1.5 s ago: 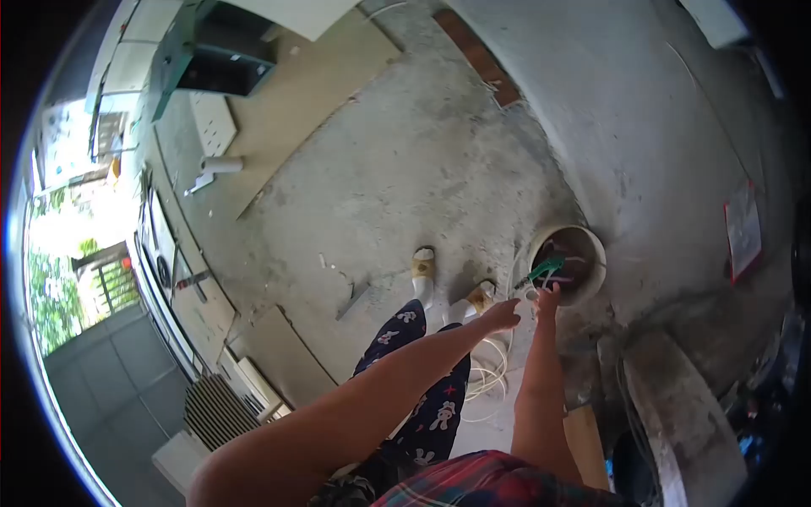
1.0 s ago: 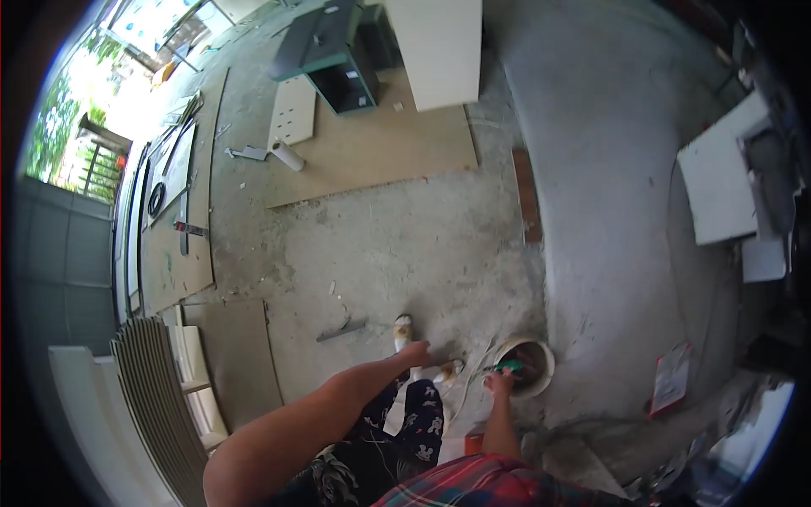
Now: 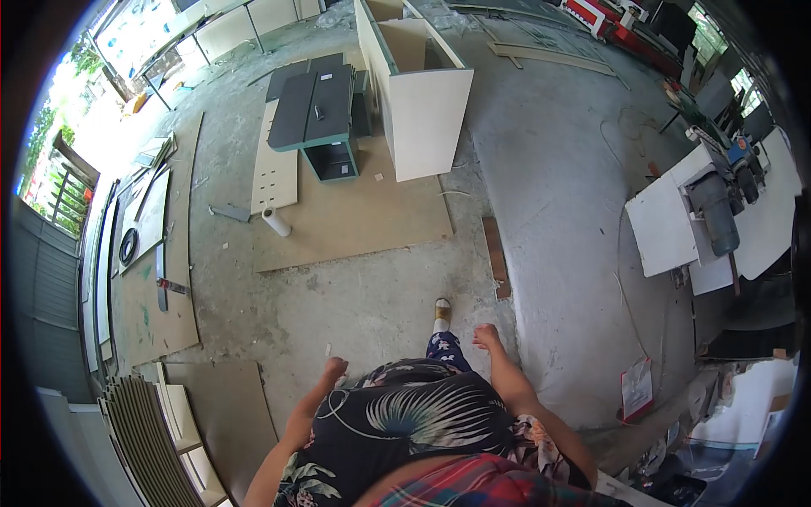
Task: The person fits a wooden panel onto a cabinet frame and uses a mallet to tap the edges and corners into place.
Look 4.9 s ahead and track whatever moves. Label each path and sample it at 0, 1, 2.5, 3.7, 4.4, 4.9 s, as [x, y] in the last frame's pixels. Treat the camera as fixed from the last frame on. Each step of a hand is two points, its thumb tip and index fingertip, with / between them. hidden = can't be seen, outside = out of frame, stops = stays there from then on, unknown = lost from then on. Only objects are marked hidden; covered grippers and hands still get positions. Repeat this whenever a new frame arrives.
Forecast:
left hand: [347, 368]/[343, 368] [400, 233]/[395, 237] [387, 228]/[385, 232] [458, 59]/[457, 58] [447, 49]/[430, 44] [440, 44]/[431, 39]
right hand: [474, 331]/[471, 331] [429, 217]/[426, 221] [459, 193]/[457, 198] [519, 133]/[518, 138] [497, 92]/[497, 98] [471, 87]/[470, 91]

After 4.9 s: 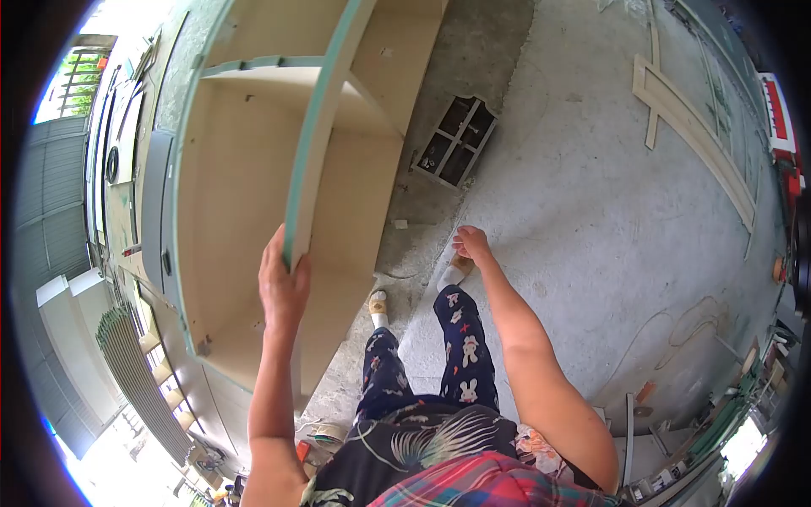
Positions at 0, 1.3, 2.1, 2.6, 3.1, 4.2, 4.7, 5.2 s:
mallet with yellow face and black grip: [465, 150] [465, 150] [468, 146] [472, 145] [476, 145] [512, 213] [574, 395] [349, 383]
left hand: [302, 259]/[283, 227] [299, 278]/[265, 249] [293, 281]/[272, 264] [297, 269]/[275, 254] [291, 281]/[274, 268] [304, 257]/[279, 227] [304, 397]/[278, 377] [275, 430]/[266, 424]
right hand: [458, 228]/[455, 230] [466, 147]/[466, 152] [456, 152]/[456, 156] [459, 145]/[458, 150] [466, 151]/[469, 153] [509, 245]/[502, 252] [383, 472]/[385, 467] [289, 461]/[297, 460]

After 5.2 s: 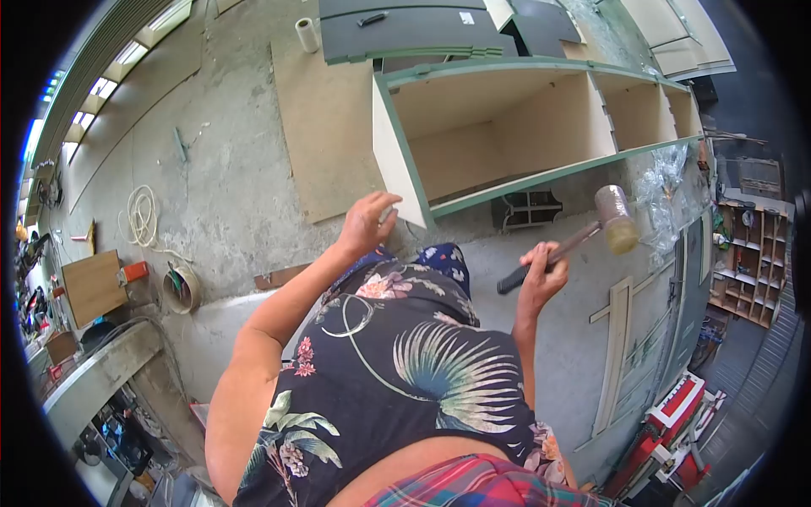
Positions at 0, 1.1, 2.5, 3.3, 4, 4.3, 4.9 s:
mallet with yellow face and black grip: [573, 242] [459, 237] [470, 240] [491, 227] [535, 236] [545, 231] [538, 212]
left hand: [393, 214]/[399, 200] [420, 217]/[405, 187] [441, 222]/[448, 197] [453, 214]/[457, 197] [474, 214]/[477, 193] [474, 215]/[475, 190] [475, 223]/[476, 190]
right hand: [543, 243]/[540, 248] [458, 243]/[459, 253] [473, 242]/[472, 250] [494, 231]/[494, 240] [532, 240]/[530, 241] [546, 239]/[541, 229] [541, 216]/[541, 206]

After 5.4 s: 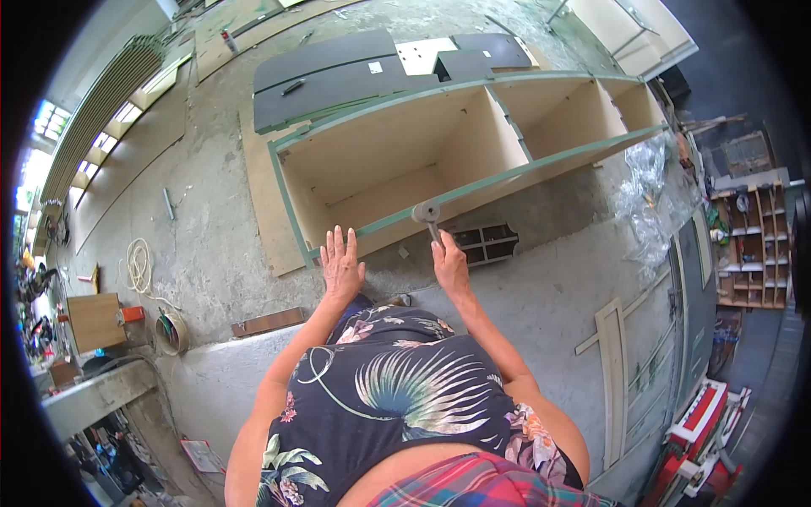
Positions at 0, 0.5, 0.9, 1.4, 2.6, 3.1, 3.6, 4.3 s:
mallet with yellow face and black grip: [436, 237] [411, 250] [345, 171] [291, 154] [337, 146] [338, 181] [367, 232] [296, 85]
left hand: [360, 264]/[350, 229] [335, 254]/[319, 228] [304, 221]/[282, 197] [304, 224]/[288, 195] [305, 226]/[288, 194] [303, 224]/[285, 196] [309, 222]/[284, 201] [279, 156]/[287, 137]
right hand: [435, 242]/[438, 229] [414, 256]/[411, 244] [341, 178]/[341, 162] [288, 157]/[294, 148] [332, 146]/[337, 140] [332, 176]/[333, 170] [361, 239]/[365, 224] [292, 85]/[300, 81]

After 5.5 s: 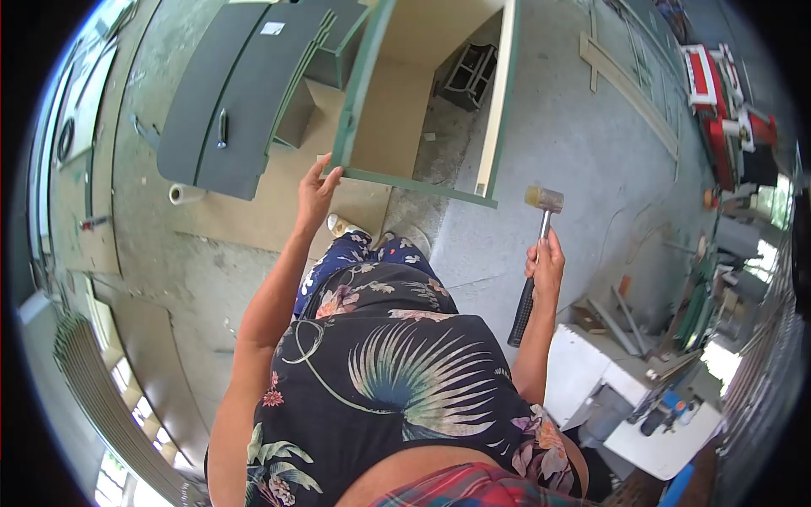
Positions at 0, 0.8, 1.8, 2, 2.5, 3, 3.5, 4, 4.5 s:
mallet with yellow face and black grip: [540, 247] [498, 257] [478, 231] [470, 225] [460, 225] [475, 235] [512, 247] [503, 246] [516, 217]
left hand: [340, 170]/[334, 153] [316, 154]/[311, 153] [310, 151]/[303, 155] [308, 152]/[301, 155] [311, 155]/[300, 159] [310, 155]/[303, 158] [325, 160]/[316, 158] [337, 165]/[332, 161] [342, 168]/[338, 153]
right hand: [540, 237]/[541, 223] [504, 248]/[502, 237] [481, 225]/[477, 216] [474, 218]/[471, 210] [465, 218]/[459, 214] [478, 229]/[474, 221] [509, 250]/[514, 236] [500, 244]/[508, 227] [511, 216]/[511, 198]

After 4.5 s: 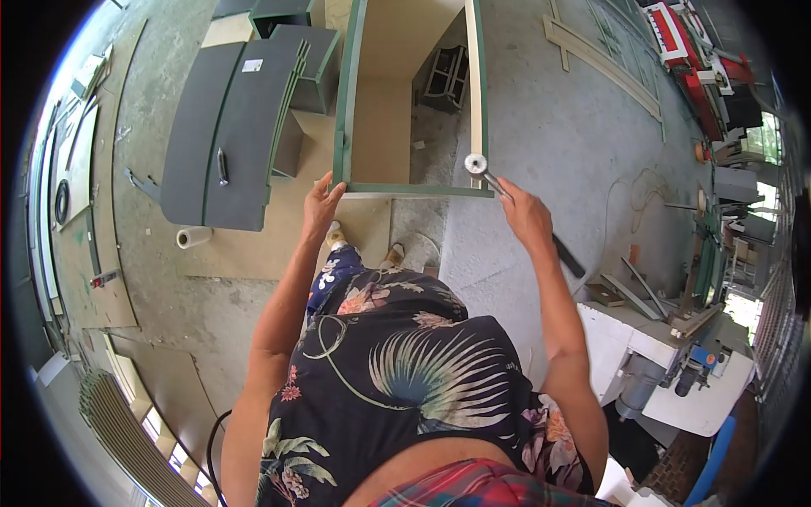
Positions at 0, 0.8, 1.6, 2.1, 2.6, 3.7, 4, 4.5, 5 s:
mallet with yellow face and black grip: [512, 199] [507, 176] [504, 175] [470, 163] [433, 110] outside outside outside outside
left hand: [343, 184]/[336, 171] [347, 186]/[335, 174] [349, 186]/[335, 174] [345, 186]/[339, 168] [347, 192]/[342, 170] [346, 186]/[335, 150] stops
right hand: [507, 198]/[504, 182] [485, 175]/[486, 177] [486, 173]/[484, 174] [464, 156]/[459, 157] [426, 109]/[428, 97] outside outside outside outside

